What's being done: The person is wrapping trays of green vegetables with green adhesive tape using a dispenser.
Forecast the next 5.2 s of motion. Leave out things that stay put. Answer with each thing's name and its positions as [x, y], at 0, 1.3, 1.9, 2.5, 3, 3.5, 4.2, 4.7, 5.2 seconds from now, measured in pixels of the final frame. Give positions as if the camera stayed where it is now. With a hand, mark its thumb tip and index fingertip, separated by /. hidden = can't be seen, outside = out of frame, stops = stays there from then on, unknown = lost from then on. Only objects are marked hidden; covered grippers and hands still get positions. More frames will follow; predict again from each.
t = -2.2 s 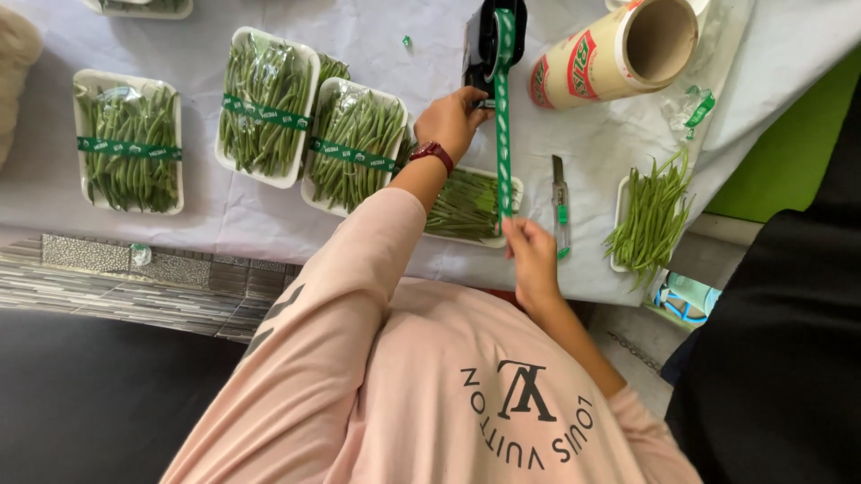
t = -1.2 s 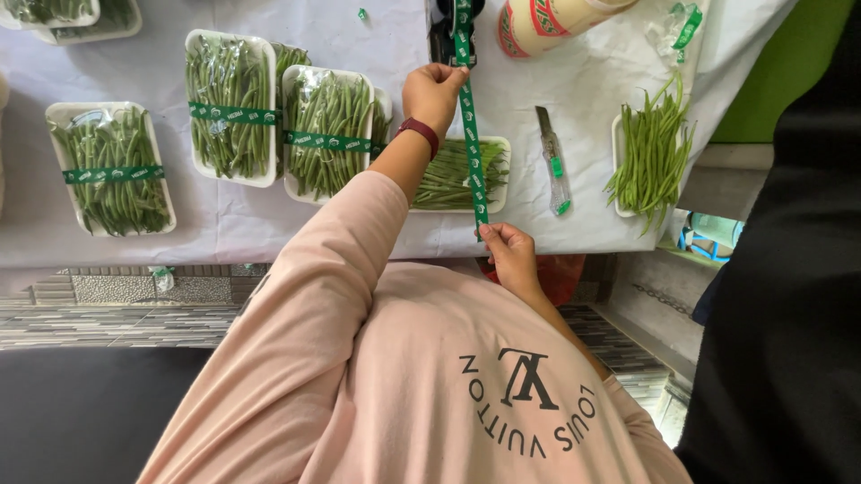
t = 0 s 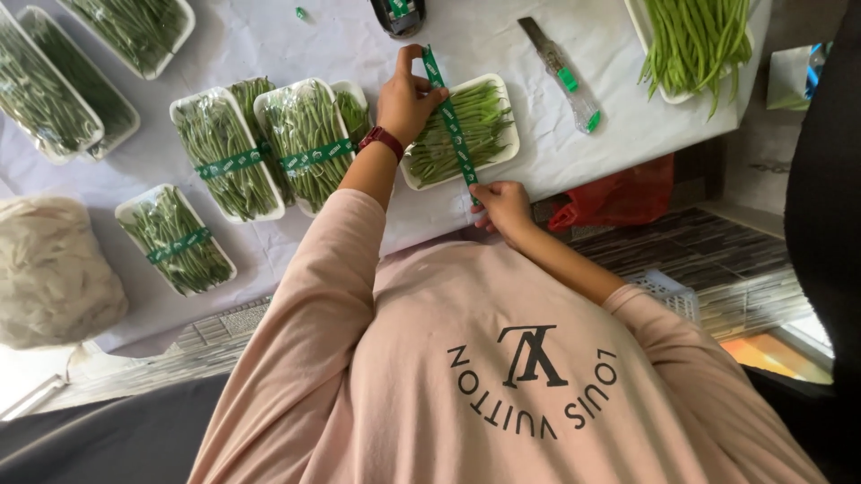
wrapped tray of green beans: [457, 132] [526, 169] [537, 135] [506, 153] [379, 222] [137, 273] [162, 240] [164, 252] [164, 252]
wrapped tray of green beans: hidden outside outside outside outside outside outside [486, 130] [473, 137]
strip of green printed tape: [452, 128] [508, 171] [522, 118] [495, 168] [376, 253] [135, 278] [156, 243] [163, 251] [163, 251]
left hand: [444, 91]/[422, 55] [502, 130]/[496, 115] [414, 105]/[450, 85] [435, 177]/[449, 170] [327, 266]/[336, 243] [103, 297]/[104, 287] [128, 261]/[91, 270] [217, 186]/[194, 174] [404, 37]/[401, 29]
right hand: [471, 185]/[472, 200] [545, 178]/[544, 174] [647, 80]/[591, 64] [561, 95]/[530, 56] [342, 153]/[329, 198] outside outside [521, 68]/[517, 64] [398, 11]/[399, 22]

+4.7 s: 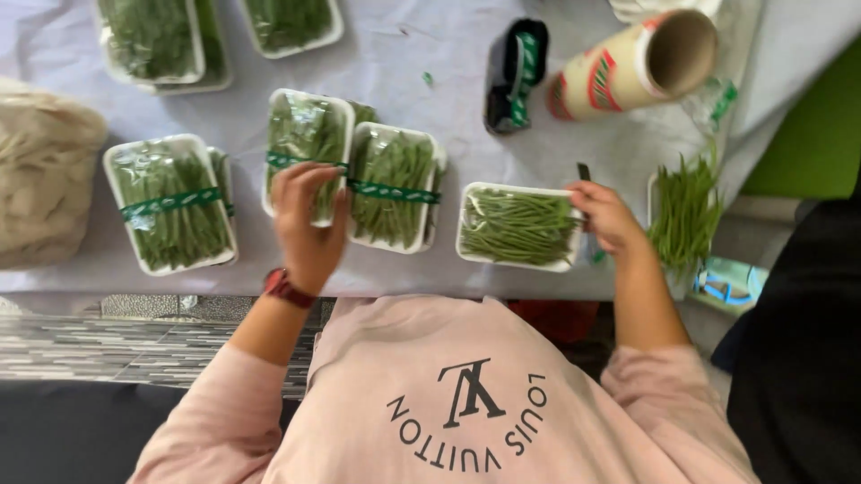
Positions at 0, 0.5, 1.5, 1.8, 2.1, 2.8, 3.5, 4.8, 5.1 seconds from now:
wrapped tray of green beans: [519, 226] [501, 225] [501, 225] [501, 225] [501, 225] [501, 225] [499, 225] [602, 291] [622, 306]
strip of green printed tape: hidden [515, 98] [522, 205] [513, 213] [539, 218] [521, 213] [511, 217] [576, 302] [607, 305]
left hand: [343, 188]/[336, 170] [512, 136]/[508, 128] [537, 136]/[522, 149] [504, 149]/[502, 151] [559, 174]/[549, 153] [535, 198]/[533, 157] [523, 187]/[511, 161] [599, 238]/[597, 215] [625, 262]/[618, 224]
right hand: [571, 195]/[567, 190] [513, 116]/[507, 122] [522, 283]/[514, 287] [525, 282]/[519, 286] [532, 288]/[526, 305] [514, 270]/[516, 297] [515, 265]/[507, 280] [684, 326]/[658, 288] [759, 313]/[668, 250]

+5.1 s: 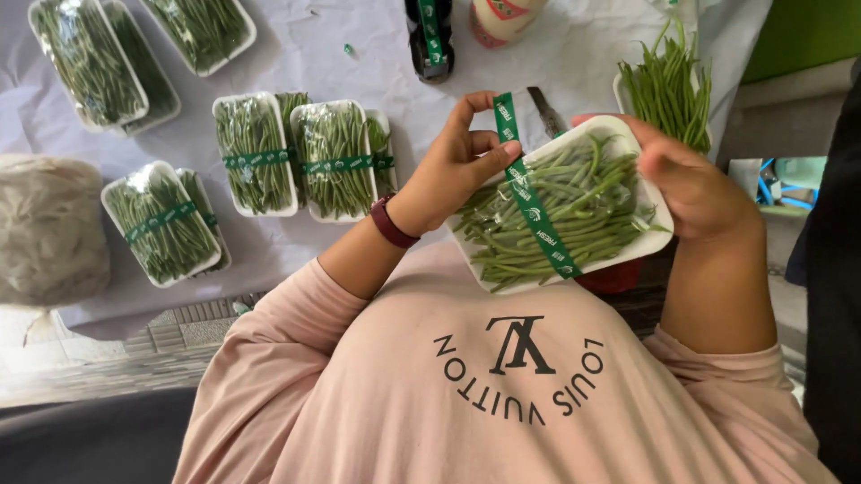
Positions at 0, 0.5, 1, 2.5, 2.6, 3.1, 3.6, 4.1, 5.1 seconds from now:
wrapped tray of green beans: [560, 204] [552, 219] [475, 318] [140, 224] stops
wrapped tray of green beans: [86, 60] [86, 60] hidden hidden [177, 96] [485, 181] [471, 169] stops
strip of green printed tape: [531, 204] [539, 206] [452, 314] [125, 223] [128, 223] [135, 227] stops
strip of green printed tape: hidden hidden hidden hidden hidden hidden [441, 60] [473, 126] [474, 160]
left hand: [515, 148]/[505, 113] [444, 161]/[489, 148] [405, 283]/[428, 283] [84, 288]/[117, 273] [89, 286]/[113, 275] [123, 264]/[91, 263] [442, 92]/[432, 71] [447, 79]/[441, 70] [459, 97]/[446, 100]
right hand: [645, 153]/[573, 126] [655, 178]/[597, 145] [539, 342]/[486, 335] unknown

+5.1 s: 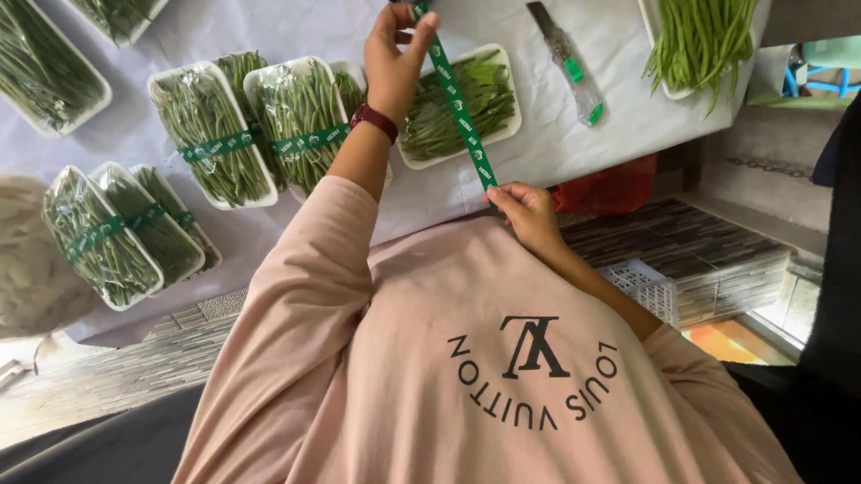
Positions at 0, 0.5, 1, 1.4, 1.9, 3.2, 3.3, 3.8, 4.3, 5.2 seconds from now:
wrapped tray of green beans: [457, 106] [457, 106] [457, 106] [458, 111] [519, 147] [532, 221] [529, 240] [482, 271] [372, 288] [263, 139]
wrapped tray of green beans: [43, 70] [43, 70] [43, 70] [43, 70] [43, 70] [43, 70] [43, 70] hidden hidden [94, 91]
strip of green printed tape: [457, 105] [451, 105] [443, 101] [443, 102] [495, 146] [513, 188] [511, 206] [481, 247] [402, 261] [270, 150]
left hand: [429, 26]/[414, 31] [456, 64]/[426, 18] [446, 66]/[418, 28] [447, 66]/[419, 38] [499, 104]/[481, 103] [497, 200]/[503, 166] [494, 236]/[493, 196] [458, 262]/[463, 242] [336, 270]/[332, 234] [82, 101]/[100, 83]
right hand: [491, 192]/[484, 202] [475, 177]/[473, 194] [466, 161]/[465, 182] [467, 155]/[481, 186] [521, 172]/[529, 195] [650, 255]/[571, 185] [629, 297]/[558, 216] [544, 337]/[486, 263] [361, 333]/[336, 279] [337, 49]/[342, 45]

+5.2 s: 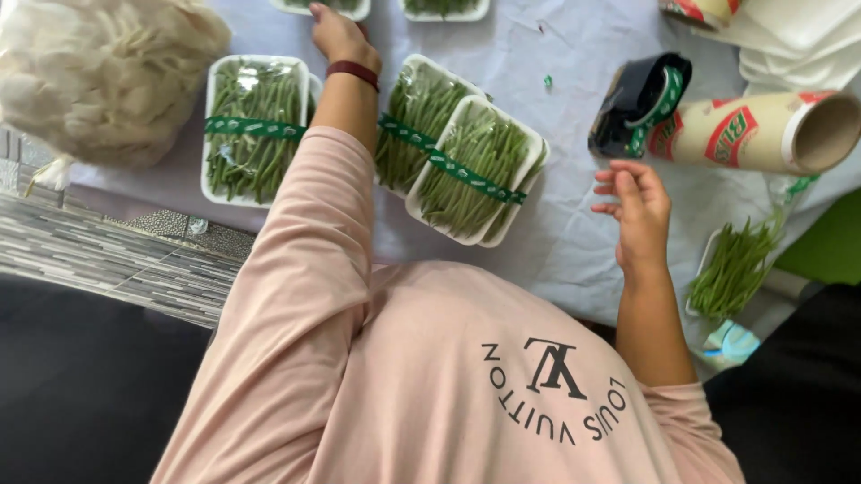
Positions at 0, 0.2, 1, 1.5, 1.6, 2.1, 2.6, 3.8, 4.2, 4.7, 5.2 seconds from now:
wrapped tray of green beans: [320, 5] [378, 59] [575, 240] [572, 237] [572, 237] [572, 237] [572, 237] [572, 237] [572, 237] [593, 247] [634, 297]
strip of green printed tape: hidden hidden hidden [645, 130] [653, 136] [632, 220] [620, 230] [599, 240] [593, 233] [605, 247] [643, 297]
left hand: [310, 7]/[334, 6] outside [556, 234]/[542, 231] [628, 161]/[627, 144] [626, 158]/[628, 148] [622, 159]/[621, 143] [649, 165]/[635, 174] [613, 222]/[636, 186] [605, 215]/[617, 179] [637, 228]/[620, 194] [657, 269]/[630, 248]
right hand: [620, 172]/[613, 167] [645, 210]/[635, 208] [663, 229]/[631, 221] [642, 136]/[633, 142] [650, 139]/[645, 147] [619, 301]/[612, 306] [601, 298]/[590, 301] [571, 289]/[565, 304] [567, 275]/[579, 302] [595, 292]/[593, 301] [659, 339]/[662, 351]

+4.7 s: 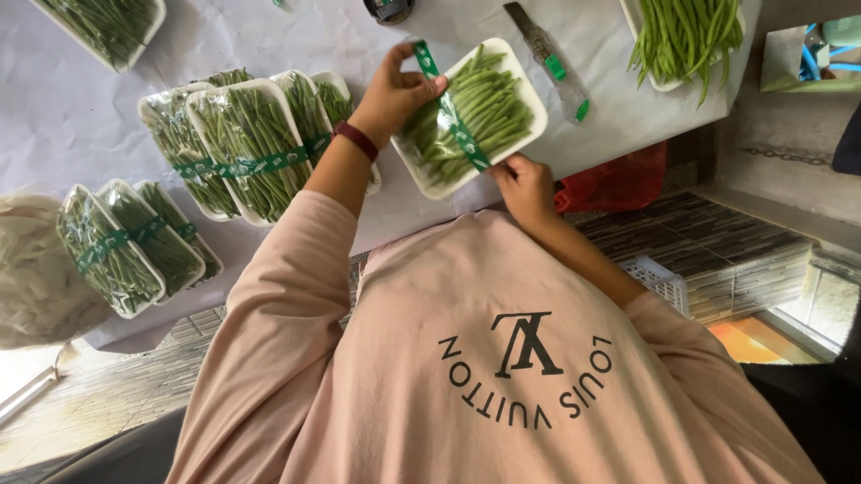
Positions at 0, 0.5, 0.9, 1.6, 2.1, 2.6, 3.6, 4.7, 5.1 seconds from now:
wrapped tray of green beans: [468, 118] [515, 148] [528, 153] [505, 194] [502, 278] [414, 203] [44, 102] outside outside
wrapped tray of green beans: [105, 26] [105, 26] [105, 26] [105, 26] hidden hidden [103, 7] [427, 132] [421, 125]
strip of green printed tape: [453, 118] [491, 152] [498, 161] [495, 186] [482, 283] [413, 209] [36, 96] outside outside
left hand: [447, 81]/[426, 52] [483, 112]/[475, 100] [490, 111]/[480, 81] [401, 105]/[481, 139] [474, 255]/[493, 211] [305, 245]/[341, 203] outside/[1, 120] [328, 50]/[308, 18] [372, 27]/[371, 5]
right hand: [489, 166]/[498, 176] [513, 192]/[539, 198] [597, 160]/[566, 129] [628, 155]/[545, 132] [621, 288]/[526, 241] [485, 115]/[435, 111] outside [471, 75]/[455, 75] outside

